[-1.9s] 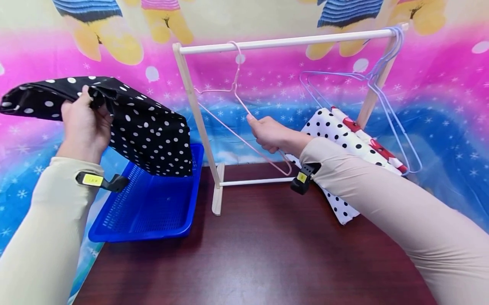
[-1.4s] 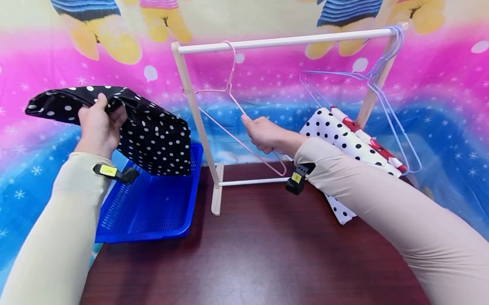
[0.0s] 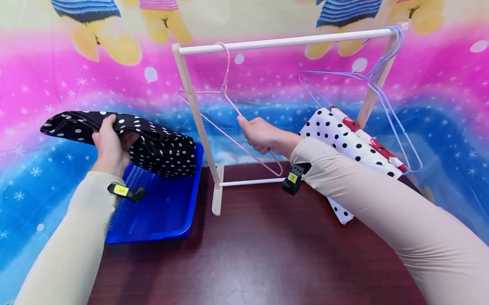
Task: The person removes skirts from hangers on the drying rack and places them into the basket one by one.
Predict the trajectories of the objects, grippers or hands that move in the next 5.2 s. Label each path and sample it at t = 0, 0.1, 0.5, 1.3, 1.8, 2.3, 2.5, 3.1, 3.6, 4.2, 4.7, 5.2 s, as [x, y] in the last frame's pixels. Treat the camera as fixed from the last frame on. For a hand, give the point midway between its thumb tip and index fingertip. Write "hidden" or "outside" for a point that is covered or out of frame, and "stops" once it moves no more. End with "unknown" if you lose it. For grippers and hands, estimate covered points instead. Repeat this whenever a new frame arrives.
black skirt with white polka dots: [134, 140] [136, 143] [126, 166] [129, 195] [135, 188] [139, 179] [143, 175] [153, 167] [162, 170] [166, 174] stops
pink wire hanger: [228, 112] [227, 112] [227, 112] [226, 113] [220, 113] [218, 113] stops
left hand: [110, 118] [107, 122] [103, 147] [107, 181] [117, 170] [126, 156] [128, 150] [143, 144] [158, 150] [160, 153] [159, 151] [162, 154]
right hand: [246, 127] [246, 127] [246, 128] [244, 128] [236, 129] [233, 130] [233, 130] [232, 129] [232, 130] [230, 130] stops

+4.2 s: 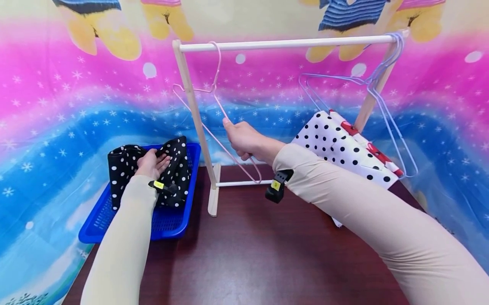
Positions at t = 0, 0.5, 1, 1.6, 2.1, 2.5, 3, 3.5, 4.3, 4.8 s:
black skirt with white polka dots: [162, 172] [163, 174] [162, 176] [161, 175] [159, 176] [155, 174] [160, 177] [161, 179] stops
pink wire hanger: [215, 113] [215, 113] [214, 113] [213, 113] [212, 112] [212, 113] [210, 114] [209, 114] [205, 116] [204, 116]
left hand: [156, 151] [155, 149] [159, 152] [162, 173] [161, 176] [165, 178] [170, 184] unknown
right hand: [230, 130] [228, 131] [227, 132] [227, 132] [227, 132] [225, 132] [222, 132] [220, 132] [210, 135] [207, 137]

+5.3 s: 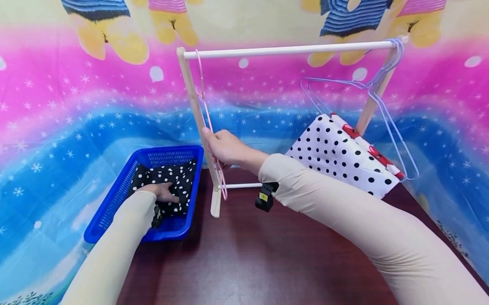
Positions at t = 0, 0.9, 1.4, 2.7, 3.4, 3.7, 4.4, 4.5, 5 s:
left hand: [175, 192] [178, 167] [193, 167] [211, 180] [222, 196] [228, 201] [246, 206] [248, 206] [261, 205]
right hand: [209, 143] [207, 150] [217, 151] [254, 161] [264, 175] [269, 180] [281, 187] [282, 188] [288, 189]

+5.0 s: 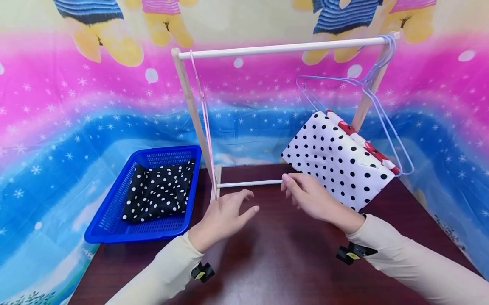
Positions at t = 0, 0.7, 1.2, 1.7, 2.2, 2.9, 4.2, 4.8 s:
left hand: [258, 203] [266, 204] [269, 205] [272, 205] [276, 204] [281, 198] [282, 195] [288, 194]
right hand: [285, 185] [302, 181] [311, 179] [324, 171] [337, 157] [372, 133] [386, 126] [376, 129]

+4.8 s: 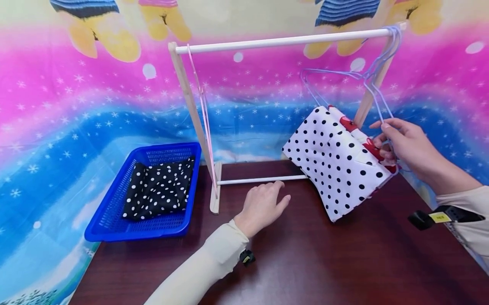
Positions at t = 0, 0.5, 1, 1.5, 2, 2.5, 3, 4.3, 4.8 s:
white skirt with black polka dots: [335, 160] [334, 159] [328, 158] [327, 158] [327, 158] [327, 159] [327, 160] [316, 160] [315, 160]
lavender wire hanger: [361, 99] [358, 99] [352, 98] [352, 98] [348, 98] [347, 98] [346, 99] [334, 100] [331, 100]
right hand: [380, 125] [379, 133] [374, 134] [374, 134] [375, 131] [375, 130] [376, 130] [361, 134] [355, 135]

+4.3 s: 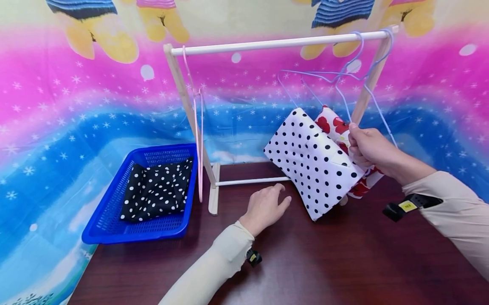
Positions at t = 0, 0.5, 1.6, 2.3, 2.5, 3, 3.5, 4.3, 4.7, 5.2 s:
white skirt with black polka dots: [313, 161] [312, 160] [303, 162] [295, 162] [293, 162] [288, 163] [286, 163] [283, 164] [281, 165] [278, 166]
lavender wire hanger: [331, 101] [328, 101] [314, 102] [305, 101] [303, 101] [298, 102] [292, 103] stops
left hand: [290, 194] [289, 193] [284, 186] [282, 185] [282, 184] [280, 186] [284, 185] [278, 182] [268, 177] [260, 172]
right hand: [357, 135] [352, 135] [341, 137] [333, 137] [329, 137] [323, 139] [317, 140] stops

